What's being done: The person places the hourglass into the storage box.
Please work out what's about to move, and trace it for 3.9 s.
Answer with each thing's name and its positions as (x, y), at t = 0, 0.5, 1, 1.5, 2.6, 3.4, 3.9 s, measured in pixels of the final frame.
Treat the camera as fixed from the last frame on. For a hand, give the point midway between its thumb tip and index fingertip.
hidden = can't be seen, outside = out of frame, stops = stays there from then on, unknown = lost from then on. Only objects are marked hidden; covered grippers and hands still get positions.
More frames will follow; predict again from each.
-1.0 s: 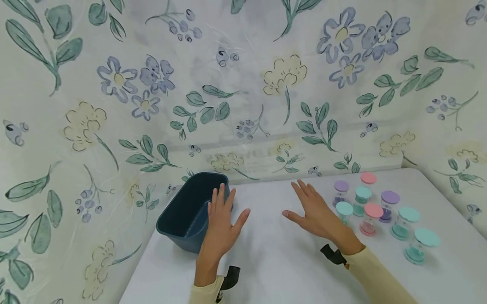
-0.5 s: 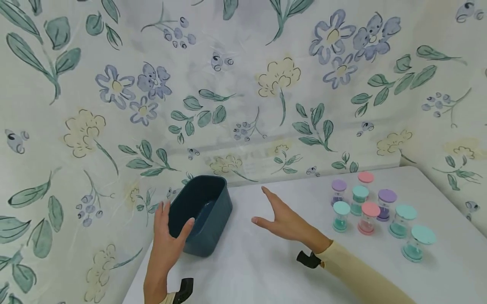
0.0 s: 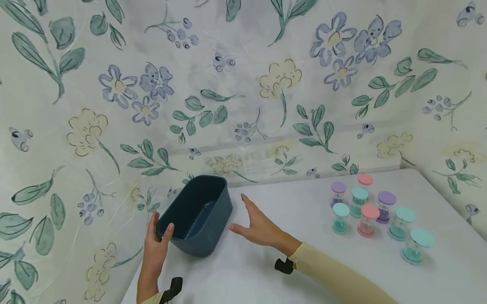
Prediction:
dark teal storage box: (196, 215) (196, 215) (197, 217) (203, 216) (214, 215) (229, 214) (243, 213)
left hand: (152, 216) (155, 220) (161, 223) (169, 225) (187, 224) (204, 224) (217, 222)
right hand: (224, 207) (207, 219) (203, 222) (207, 217) (219, 215) (237, 215) (249, 214)

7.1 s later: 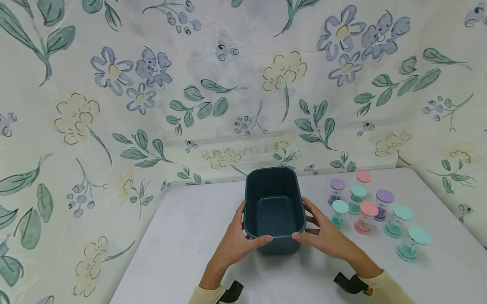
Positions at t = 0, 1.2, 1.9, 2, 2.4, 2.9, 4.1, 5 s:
small teal hourglass: (339, 215) (339, 215) (335, 214) (334, 214) (331, 212) (331, 207) (314, 176) (282, 170)
right hand: (284, 212) (321, 200) (318, 204) (317, 204) (315, 203) (317, 195) (301, 161) (269, 157)

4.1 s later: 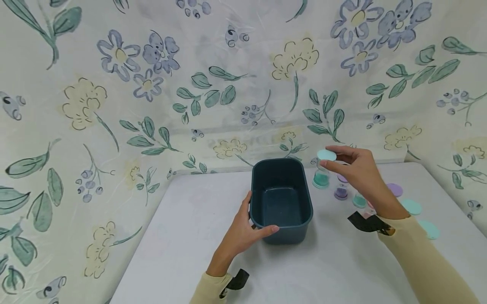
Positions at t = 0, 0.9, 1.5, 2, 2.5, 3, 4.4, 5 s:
small teal hourglass: (323, 169) (291, 162) (272, 164) (267, 173) (267, 180) (269, 184) stops
right hand: (310, 154) (277, 148) (256, 152) (251, 161) (250, 171) (253, 178) stops

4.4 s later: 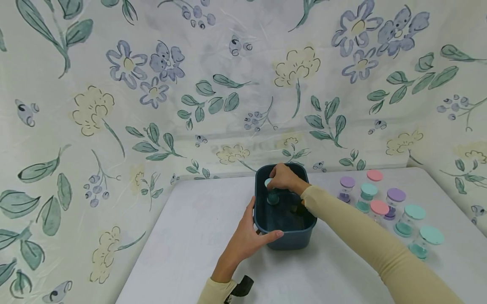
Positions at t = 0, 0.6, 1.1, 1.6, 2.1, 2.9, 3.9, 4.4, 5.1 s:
small purple hourglass: (346, 189) (346, 189) (346, 189) (346, 189) (346, 189) (346, 189) (345, 192) (344, 185) (334, 178)
right hand: (256, 182) (257, 181) (263, 166) (299, 153) (321, 155) (329, 174) (331, 181) (329, 175) (320, 166)

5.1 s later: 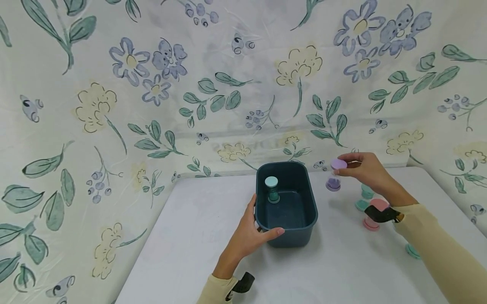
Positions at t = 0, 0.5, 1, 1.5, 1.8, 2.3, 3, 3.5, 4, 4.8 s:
small purple hourglass: (336, 175) (323, 170) (304, 167) (284, 171) (278, 175) (273, 183) (270, 195) (271, 200) stops
right hand: (321, 164) (309, 157) (290, 155) (269, 159) (263, 164) (258, 172) (254, 187) (255, 192) (256, 195) (256, 196)

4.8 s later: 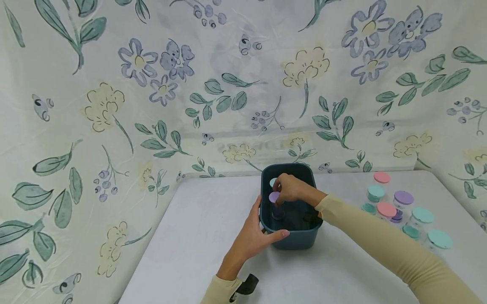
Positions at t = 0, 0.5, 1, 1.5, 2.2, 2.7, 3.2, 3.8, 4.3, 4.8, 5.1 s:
pink hourglass: (385, 212) (385, 212) (385, 212) (385, 212) (385, 212) (385, 212) (385, 212) (390, 218) (385, 217) (375, 198) (366, 184)
right hand: (261, 197) (262, 186) (278, 168) (307, 166) (346, 174) (359, 191) (365, 203) (367, 207) (361, 205) (352, 187) (347, 175)

